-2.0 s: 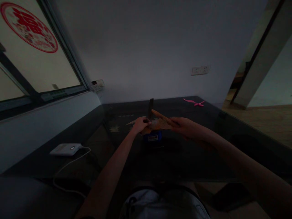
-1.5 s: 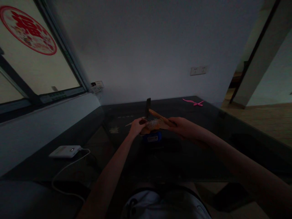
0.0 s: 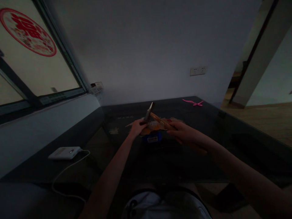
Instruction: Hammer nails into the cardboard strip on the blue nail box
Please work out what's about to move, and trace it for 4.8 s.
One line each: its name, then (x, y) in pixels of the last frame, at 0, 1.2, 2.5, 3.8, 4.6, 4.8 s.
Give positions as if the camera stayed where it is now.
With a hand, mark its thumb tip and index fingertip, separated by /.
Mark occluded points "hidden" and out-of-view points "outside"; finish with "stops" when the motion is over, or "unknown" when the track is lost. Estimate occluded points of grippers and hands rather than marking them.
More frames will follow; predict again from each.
wooden-handled hammer: (165, 123) (167, 124) (171, 124) (174, 125) (180, 124) (181, 124)
left hand: (147, 124)/(148, 123) (148, 124)/(148, 123) (148, 124)/(147, 123) (148, 125)/(147, 122) (153, 150)/(153, 150) (152, 151)/(151, 152)
right hand: (167, 133)/(164, 130) (169, 133)/(164, 129) (173, 134)/(168, 128) (176, 135)/(173, 133) (180, 133)/(176, 128) (180, 134)/(177, 129)

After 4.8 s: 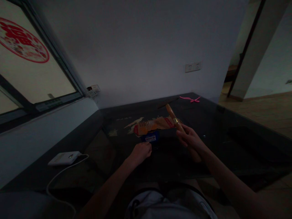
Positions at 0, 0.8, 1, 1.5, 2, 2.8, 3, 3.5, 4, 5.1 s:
wooden-handled hammer: (177, 122) (178, 122) (177, 122) (176, 122) (175, 123) (166, 116) (163, 120) (165, 119) (165, 119) (169, 121)
small metal nail: hidden (149, 145) (148, 134) (149, 117) (150, 120) (149, 123) (148, 124) (149, 124) (149, 123) hidden
left hand: (150, 151)/(150, 152) (149, 146)/(149, 146) (146, 136)/(148, 134) (149, 116)/(149, 115) (150, 119)/(150, 118) (150, 122)/(149, 121) (150, 123)/(149, 122) (151, 123)/(150, 122) (150, 123)/(150, 122) (145, 119)/(143, 113)
right hand: (176, 132)/(173, 127) (177, 130)/(174, 127) (177, 130)/(174, 127) (176, 131)/(175, 129) (175, 131)/(174, 129) (168, 126)/(168, 125) (167, 129)/(167, 128) (169, 130)/(167, 128) stops

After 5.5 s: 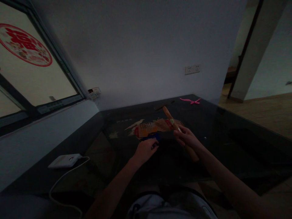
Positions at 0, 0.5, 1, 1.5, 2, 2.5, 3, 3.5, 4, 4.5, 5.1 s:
wooden-handled hammer: (173, 122) (173, 123) (173, 123) (174, 123) (173, 123) (174, 123) (172, 124) (169, 118) (166, 119) (166, 120) (166, 122)
small metal nail: hidden hidden (156, 141) (147, 118) (151, 121) (152, 122) (152, 123) (150, 124) stops
left hand: (157, 148)/(158, 145) (155, 149)/(154, 149) (156, 142)/(156, 141) (147, 119)/(146, 117) (150, 121)/(150, 119) (152, 122)/(152, 120) (152, 123)/(152, 121) (152, 125)/(151, 123) stops

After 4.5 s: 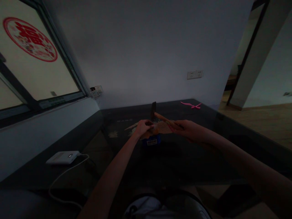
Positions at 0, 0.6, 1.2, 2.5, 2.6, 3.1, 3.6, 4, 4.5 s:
wooden-handled hammer: (169, 122) (169, 124) (169, 123) (169, 124) (170, 124) (165, 125) (162, 128) stops
left hand: (153, 126)/(153, 125) (153, 126)/(153, 125) (153, 126)/(153, 125) (153, 127)/(153, 125) (152, 127)/(152, 125) (147, 128)/(146, 124) stops
right hand: (173, 132)/(171, 130) (174, 133)/(169, 129) (174, 134)/(169, 128) (174, 135)/(169, 129) (175, 134)/(170, 129) (169, 136)/(165, 130) (167, 138)/(164, 136) stops

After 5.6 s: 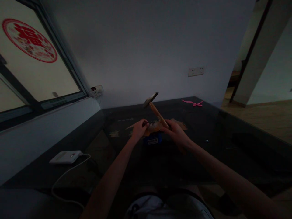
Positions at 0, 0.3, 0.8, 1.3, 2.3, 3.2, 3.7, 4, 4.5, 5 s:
wooden-handled hammer: (161, 119) (162, 121) (163, 121) (165, 120) (163, 127) (165, 125) (162, 127) (161, 127) (160, 130) (165, 125)
right hand: (162, 128)/(159, 123) (162, 130)/(159, 126) (164, 130)/(162, 127) (165, 129)/(163, 126) (167, 137)/(164, 135) (167, 136)/(165, 134) (164, 138)/(162, 136) (163, 139)/(160, 136) (162, 139)/(161, 138) (166, 137)/(163, 132)

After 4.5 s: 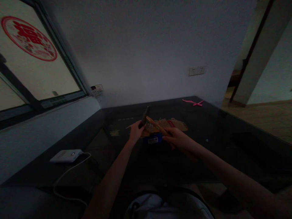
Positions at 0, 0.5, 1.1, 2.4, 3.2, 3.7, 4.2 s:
wooden-handled hammer: (161, 129) (165, 125) (162, 129) (169, 127) (175, 132) (207, 149) (231, 167)
left hand: (145, 126)/(145, 124) (146, 125)/(147, 124) (146, 125)/(146, 125) (146, 126)/(146, 125) (146, 126)/(147, 126) (135, 134)/(133, 130) (147, 143)/(144, 133)
right hand: (163, 139)/(161, 137) (166, 136)/(163, 131) (163, 139)/(160, 137) (170, 138)/(167, 134) (177, 145)/(174, 139) (214, 171)/(204, 159) (224, 173)/(222, 156)

